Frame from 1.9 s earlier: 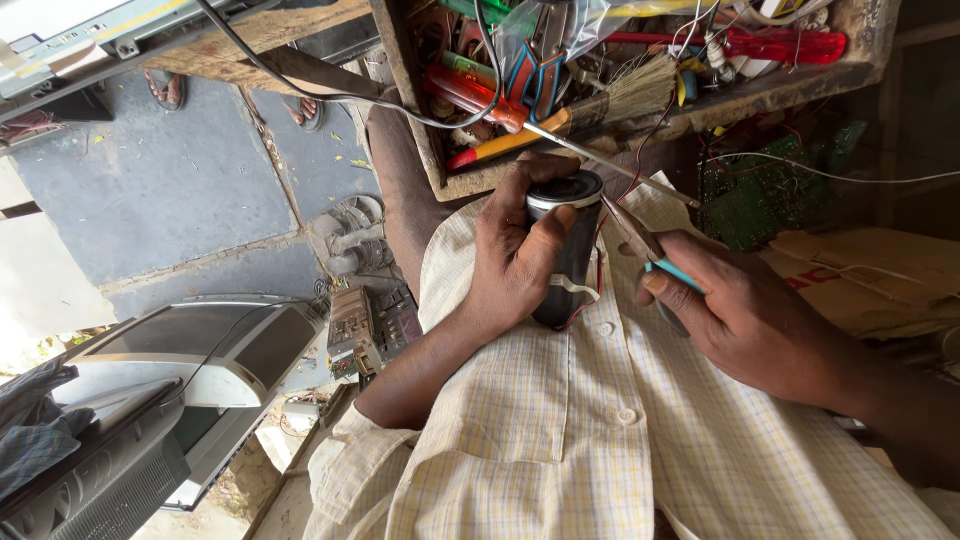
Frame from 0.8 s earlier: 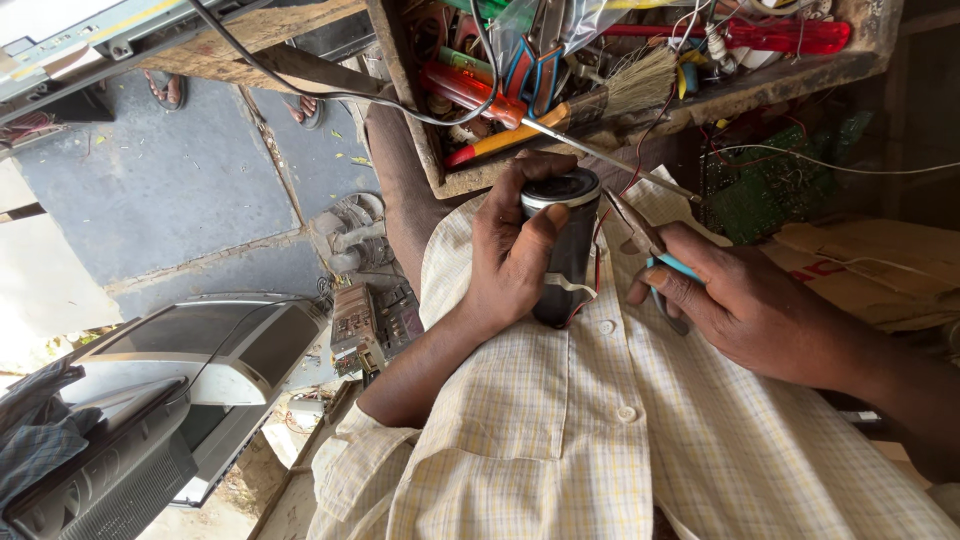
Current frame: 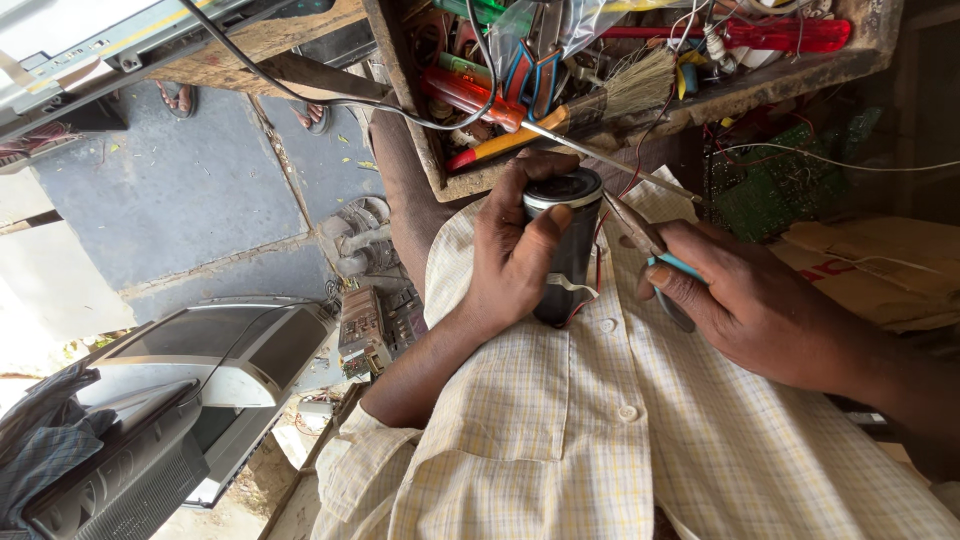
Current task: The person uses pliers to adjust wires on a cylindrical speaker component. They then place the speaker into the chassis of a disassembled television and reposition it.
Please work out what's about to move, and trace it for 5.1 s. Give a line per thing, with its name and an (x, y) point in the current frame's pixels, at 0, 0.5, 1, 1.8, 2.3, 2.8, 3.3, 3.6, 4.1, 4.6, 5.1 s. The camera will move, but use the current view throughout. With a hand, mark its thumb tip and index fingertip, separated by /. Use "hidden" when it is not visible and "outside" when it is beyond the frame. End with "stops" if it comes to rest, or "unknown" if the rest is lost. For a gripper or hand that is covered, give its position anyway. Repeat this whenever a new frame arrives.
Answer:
black cylindrical speaker with silver rim and red wire: (567, 241) (585, 246) (600, 248) (625, 253) (647, 249) (646, 248) (659, 253) (670, 257) stops
needle-nose pliers with light blue handles: (655, 251) (676, 258) (684, 269) (704, 266) (730, 265) (725, 270) (736, 266) (742, 283) (742, 275) (740, 281) (739, 294)
left hand: (559, 213)/(568, 168) (580, 217)/(588, 168) (593, 216)/(601, 169) (626, 222)/(627, 172) (653, 218)/(649, 163) (644, 212)/(648, 166) (663, 223)/(663, 171) (684, 222)/(673, 169) (675, 230)/(682, 173) (673, 236)/(682, 181) (661, 235)/(662, 179)
right hand: (652, 282)/(652, 280) (678, 291)/(674, 287) (704, 301)/(710, 311) (715, 301)/(722, 298) (740, 298)/(759, 306) (732, 304)/(726, 278) (746, 307)/(739, 276) (751, 323)/(758, 308) (759, 320)/(773, 290) (738, 318)/(768, 303) (764, 334)/(776, 307)

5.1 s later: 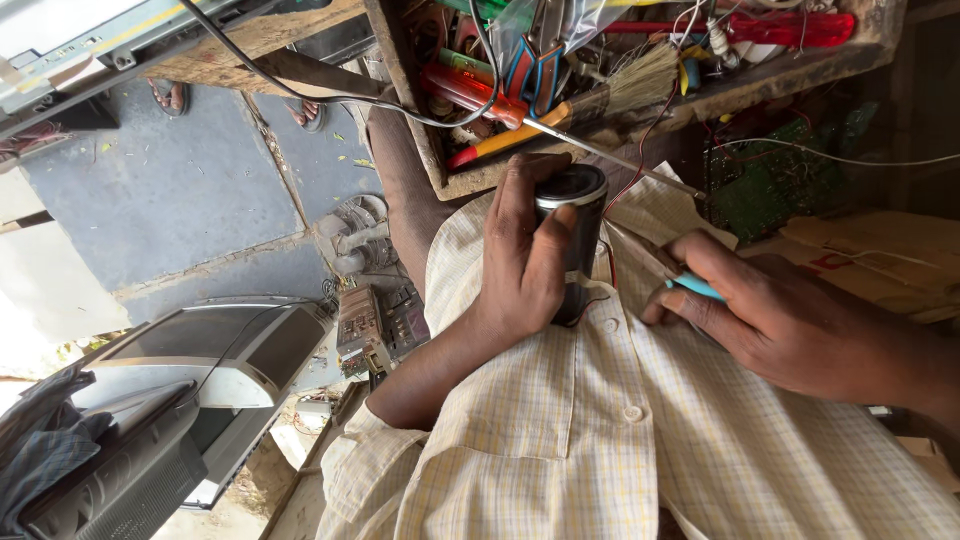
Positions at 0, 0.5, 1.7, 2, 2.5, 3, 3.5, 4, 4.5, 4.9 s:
black cylindrical speaker with silver rim and red wire: (574, 240) (581, 242) (692, 49) outside outside outside outside (756, 11) outside outside
needle-nose pliers with light blue handles: (669, 273) (813, 131) outside stops
left hand: (560, 216)/(561, 163) (587, 230)/(581, 164) (748, 32)/outside outside outside outside outside outside outside (889, 88)/outside
right hand: (678, 308)/(692, 283) (794, 181)/(791, 147) outside outside (741, 6)/outside (768, 12)/outside outside (762, 22)/outside outside outside

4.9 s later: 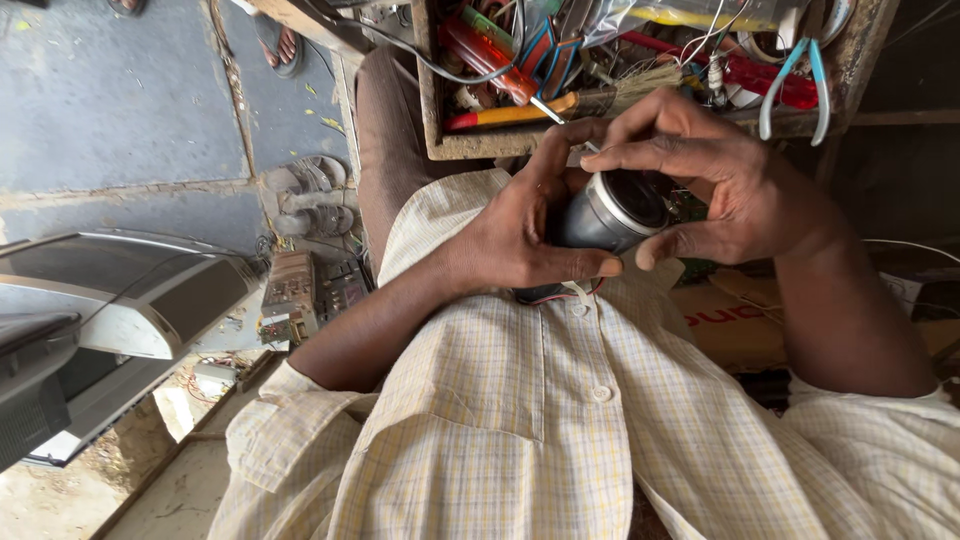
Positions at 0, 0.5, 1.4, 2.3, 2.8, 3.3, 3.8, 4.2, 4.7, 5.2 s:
black cylindrical speaker with silver rim and red wire: (597, 220) (620, 244) (561, 218) (550, 225) (558, 226) (541, 199) (537, 192) (550, 201) (546, 206) (544, 206)
needle-nose pliers with light blue handles: (807, 42) (807, 42) (807, 42) (807, 42) (807, 42) (758, 98) (733, 224) (613, 267) stops
left hand: (610, 267)/(605, 129) (629, 295)/(627, 172) (591, 232)/(583, 140) (574, 234)/(569, 158) (584, 256)/(569, 176) (571, 235)/(545, 146) (564, 234)/(539, 147) (563, 238)/(548, 161) (563, 246)/(546, 173) (560, 244)/(541, 164)
right hand: (646, 276)/(593, 167) (667, 294)/(629, 199) (599, 214)/(611, 178) (580, 230)/(593, 202) (599, 235)/(620, 202) (719, 128)/(777, 89) (696, 236)/(741, 210) (595, 291)/(604, 283) (582, 271)/(595, 250) (589, 292)/(592, 280)

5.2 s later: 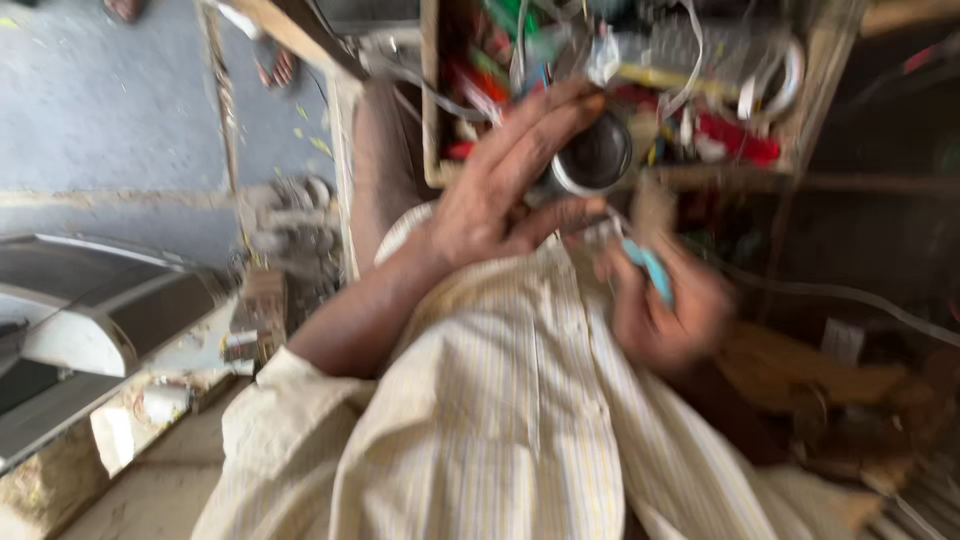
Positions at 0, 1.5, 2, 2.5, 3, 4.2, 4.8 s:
black cylindrical speaker with silver rim and red wire: (582, 168) (571, 223) (559, 238) (557, 242) (562, 241) (556, 253) (549, 240)
needle-nose pliers with light blue handles: (648, 249) (687, 184) (655, 198) (655, 205) (668, 200) (651, 244) (660, 242)
left hand: (596, 217)/(585, 112) (567, 208)/(587, 141) (569, 230)/(574, 165) (562, 225)/(567, 173) (571, 237)/(573, 172) (566, 257)/(568, 202) (559, 260)/(558, 193)
right hand: (615, 283)/(620, 268) (609, 218)/(679, 175) (586, 230)/(647, 189) (584, 239)/(647, 198) (594, 240)/(653, 198) (578, 267)/(645, 232) (648, 273)/(653, 239)

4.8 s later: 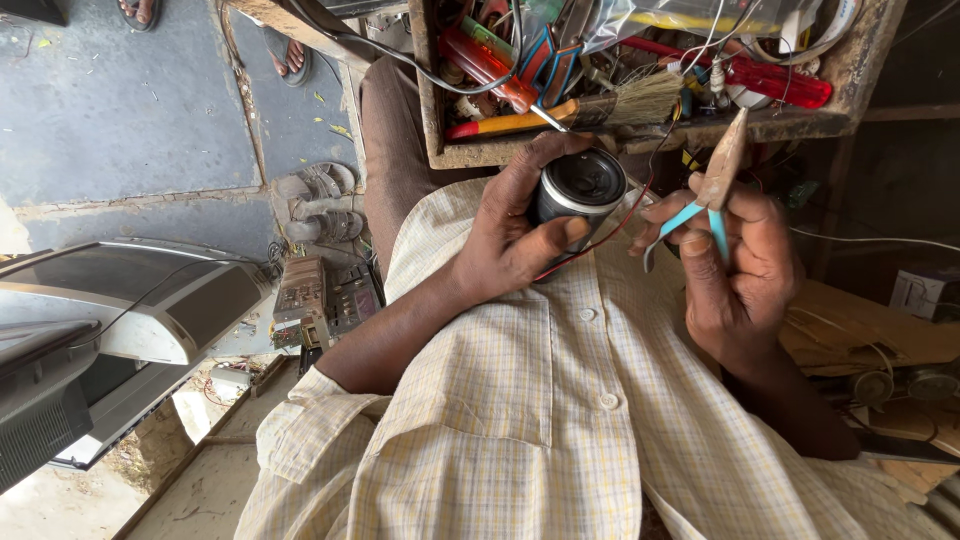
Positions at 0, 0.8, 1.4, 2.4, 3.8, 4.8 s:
black cylindrical speaker with silver rim and red wire: (570, 207) (553, 221) (545, 225) (531, 224) (557, 206) (554, 201)
needle-nose pliers with light blue handles: (710, 199) (727, 166) (710, 168) (767, 121) (657, 241) (771, 48)
left hand: (584, 230)/(578, 148) (532, 182)/(576, 130) (536, 184)/(569, 135) (497, 157)/(561, 121) (571, 206)/(562, 133) (577, 255)/(540, 145)
right hand: (696, 237)/(700, 193) (719, 208)/(713, 155) (714, 213)/(699, 167) (768, 172)/(751, 145) (673, 276)/(685, 220) (682, 191)/(680, 135)

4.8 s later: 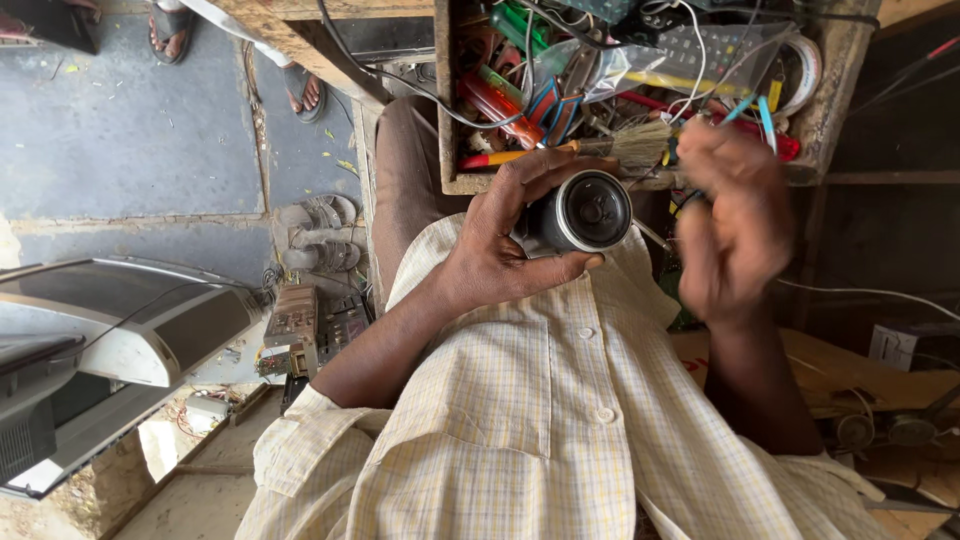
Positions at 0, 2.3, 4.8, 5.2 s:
black cylindrical speaker with silver rim and red wire: (574, 214) (343, 92) (297, 356) (388, 352)
left hand: (594, 268)/(565, 161) (66, 64)/(138, 11) (168, 342)/(282, 235) (306, 327)/(409, 278)
right hand: (694, 211)/(689, 162) (939, 185)/(937, 162) unknown

